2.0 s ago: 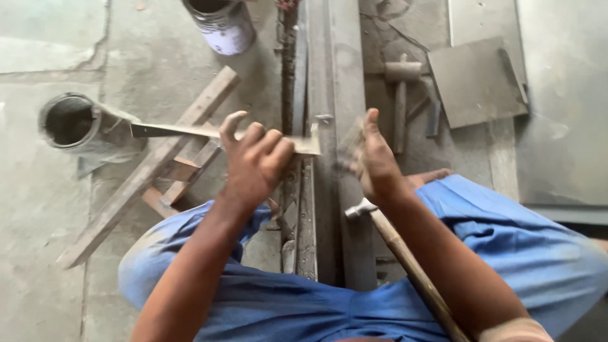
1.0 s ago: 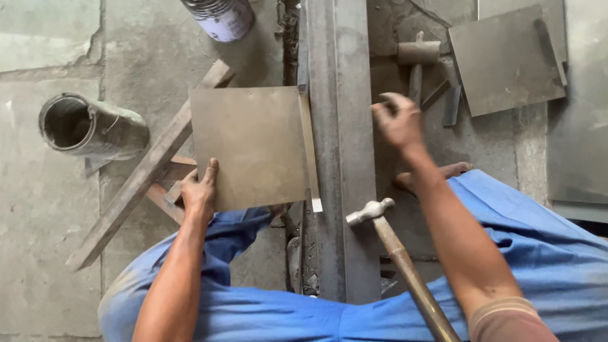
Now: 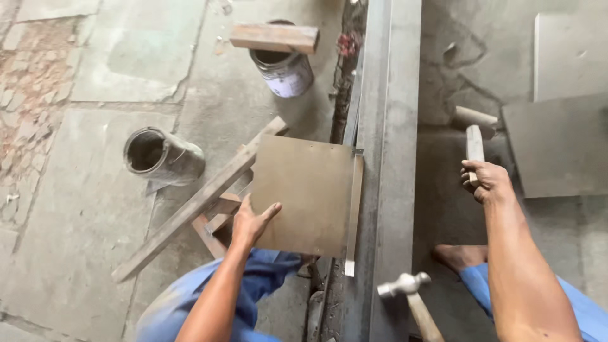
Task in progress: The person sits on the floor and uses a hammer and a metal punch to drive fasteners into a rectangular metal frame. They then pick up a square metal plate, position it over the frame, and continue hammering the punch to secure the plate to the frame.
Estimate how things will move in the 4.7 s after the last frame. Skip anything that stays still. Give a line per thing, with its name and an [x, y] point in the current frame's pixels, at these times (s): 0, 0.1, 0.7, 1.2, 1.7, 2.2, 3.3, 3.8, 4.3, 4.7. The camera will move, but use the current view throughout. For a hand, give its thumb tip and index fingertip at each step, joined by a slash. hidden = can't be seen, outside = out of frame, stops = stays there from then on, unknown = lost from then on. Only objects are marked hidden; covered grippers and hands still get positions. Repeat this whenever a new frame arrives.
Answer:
square metal plate with folded edge and tabs: [306, 196] [305, 196] [292, 172] [290, 170] [286, 170] [285, 168] [291, 162] stops
wooden mallet: [474, 133] [479, 125] [485, 131] [400, 197] [414, 159] [465, 170] [412, 232] [363, 236] [410, 201] [382, 152]
left hand: [276, 205]/[251, 193] [277, 206]/[254, 193] [269, 195]/[242, 184] [264, 180]/[237, 178] [264, 182]/[234, 179] [263, 182]/[233, 179] [268, 174]/[238, 170] [268, 173]/[238, 170] [269, 173]/[239, 170] [267, 173]/[234, 167]
right hand: [460, 159]/[463, 161] [466, 152]/[469, 154] [416, 209]/[437, 189] [360, 251]/[395, 219] [357, 213]/[400, 187] [373, 217]/[421, 199] [360, 290]/[380, 276] [355, 297]/[388, 263] [357, 247]/[399, 224] [358, 208]/[391, 174]

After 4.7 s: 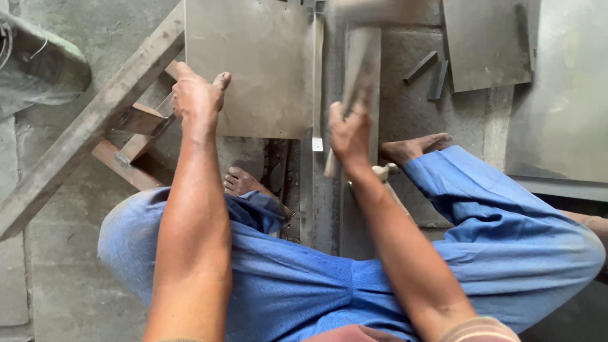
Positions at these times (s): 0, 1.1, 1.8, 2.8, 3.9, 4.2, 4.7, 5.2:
square metal plate with folded edge and tabs: [253, 69] [243, 71] [255, 72] [246, 66] [244, 62] [241, 63] [244, 64] [249, 74]
wooden mallet: [364, 43] [317, 85] [350, 120] [349, 46] [342, 6] [339, 14] [317, 50] [307, 108]
left hand: [228, 78]/[185, 70] [216, 71]/[177, 69] [215, 67]/[180, 68] [214, 66]/[175, 65] [214, 68]/[176, 69] [211, 66]/[177, 69] [212, 62]/[174, 63] [210, 62]/[193, 72]
right hand: [339, 105]/[373, 65] [326, 141]/[352, 102] [328, 186]/[354, 148] [322, 125]/[353, 79] [327, 92]/[353, 40] [322, 99]/[346, 46] [319, 130]/[338, 82] [318, 176]/[340, 133]

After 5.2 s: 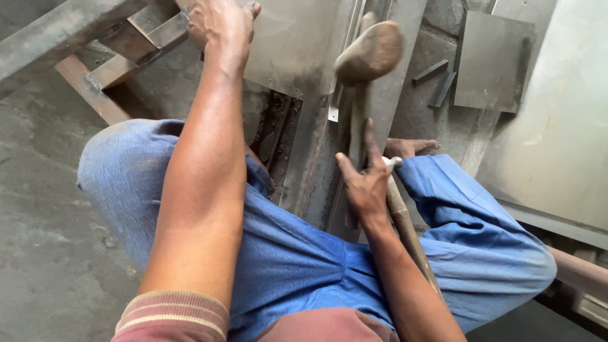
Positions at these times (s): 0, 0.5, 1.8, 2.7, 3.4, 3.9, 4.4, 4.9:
square metal plate with folded edge and tabs: [285, 32] [288, 34] [280, 27] [285, 29] [281, 24] [287, 14] [289, 15] [308, 34]
wooden mallet: [363, 81] [353, 105] [371, 4] [388, 39] [457, 84] [486, 69] stops
left hand: [249, 4]/[225, 9] outside/[231, 13] [251, 15]/outside [252, 7]/[218, 5] [258, 18]/outside [271, 77]/outside [277, 92]/[304, 64] [314, 73]/[319, 83]
right hand: [344, 154]/[381, 116] [338, 177]/[372, 142] [351, 88]/[390, 46] [348, 126]/[385, 88] [402, 153]/[437, 125] [341, 135]/[352, 98] [338, 129]/[339, 108] [400, 110]/[393, 110]

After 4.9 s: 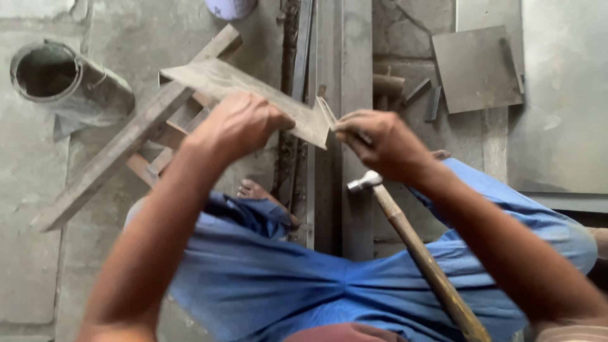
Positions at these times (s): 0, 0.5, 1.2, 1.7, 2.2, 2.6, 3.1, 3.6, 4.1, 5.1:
square metal plate with folded edge and tabs: [257, 100] [248, 90] [251, 93] [250, 96] [254, 98] [248, 97] [238, 93] [249, 84] [244, 80] [297, 63]
ball-peen hammer with wooden handle: [413, 242] [413, 242] [434, 227] [418, 108] [431, 99] [453, 92] [420, 126] [398, 139] [414, 213] [421, 233]
left hand: [275, 124]/[285, 129] [286, 108]/[284, 109] [282, 103]/[273, 103] [287, 103]/[277, 101] [288, 106]/[280, 103] [282, 108]/[274, 110] [270, 107]/[268, 104] [275, 92]/[262, 90] [285, 89]/[274, 86] [299, 138]/[315, 54]
right hand: [342, 133]/[341, 134] [341, 84]/[344, 103] [403, 209]/[407, 180] [400, 125]/[400, 66] [404, 123]/[398, 68] [408, 121]/[401, 63] [374, 136]/[377, 100] [355, 144]/[350, 117] [378, 187]/[377, 163] [350, 128]/[359, 81]

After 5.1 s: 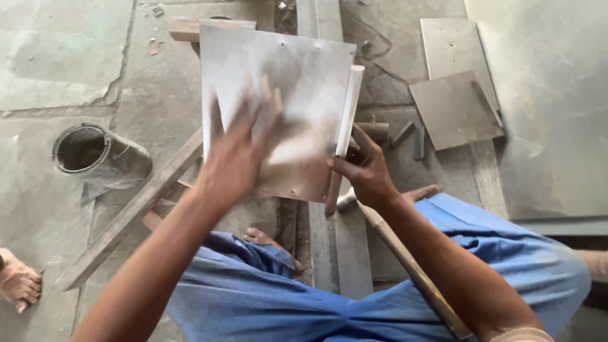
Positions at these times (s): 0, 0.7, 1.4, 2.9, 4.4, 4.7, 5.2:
square metal plate with folded edge and tabs: [277, 114] [240, 125] [253, 142] [293, 119] [269, 120] [294, 119] [319, 112]
ball-peen hammer with wooden handle: [404, 255] [394, 243] [379, 150] [344, 215] stops
long rectangular metal panel with holes: [454, 49] [454, 49] [454, 49] hidden [414, 138] [410, 123] [430, 121]
left hand: [284, 173]/[288, 107] [280, 88]/[254, 86] [290, 104]/[281, 108] [316, 154]/[308, 113] [275, 136]/[278, 129] [312, 168]/[309, 121] [346, 150]/[341, 110]
right hand: [329, 163]/[335, 123] [371, 223]/[372, 198] [375, 141]/[365, 98] [396, 163]/[409, 173] [424, 137]/[443, 140] [424, 123]/[430, 131] [447, 124]/[438, 124]

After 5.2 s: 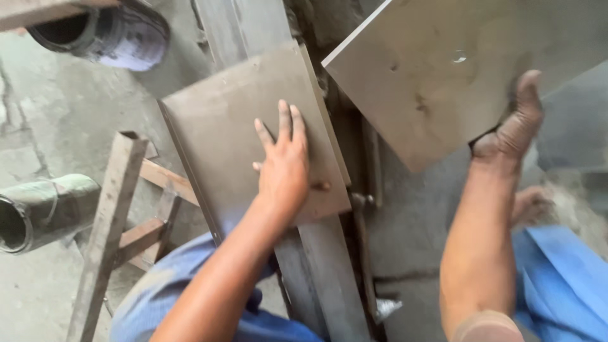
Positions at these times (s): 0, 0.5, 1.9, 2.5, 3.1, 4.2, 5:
square metal plate with folded edge and tabs: [257, 143] [248, 149] [249, 140] [250, 150] [248, 154] [250, 142] [248, 167]
ball-peen hammer with wooden handle: [364, 249] [364, 249] [364, 249] [364, 249] [364, 249] [364, 249] [384, 240]
long rectangular metal panel with holes: [485, 52] [446, 98] [436, 86] [502, 61] [431, 51] stops
left hand: [329, 191]/[294, 110] [323, 191]/[287, 110] [319, 186]/[314, 104] [319, 195]/[309, 111] [326, 88]/[288, 95] [330, 76]/[300, 83] [277, 218]/[287, 198]
right hand: [531, 75]/[505, 53] [439, 133]/[432, 118] [430, 123]/[421, 108] [460, 79]/[468, 82] [299, 169]/[311, 160] [314, 164]/[337, 154] [363, 218]/[374, 207]

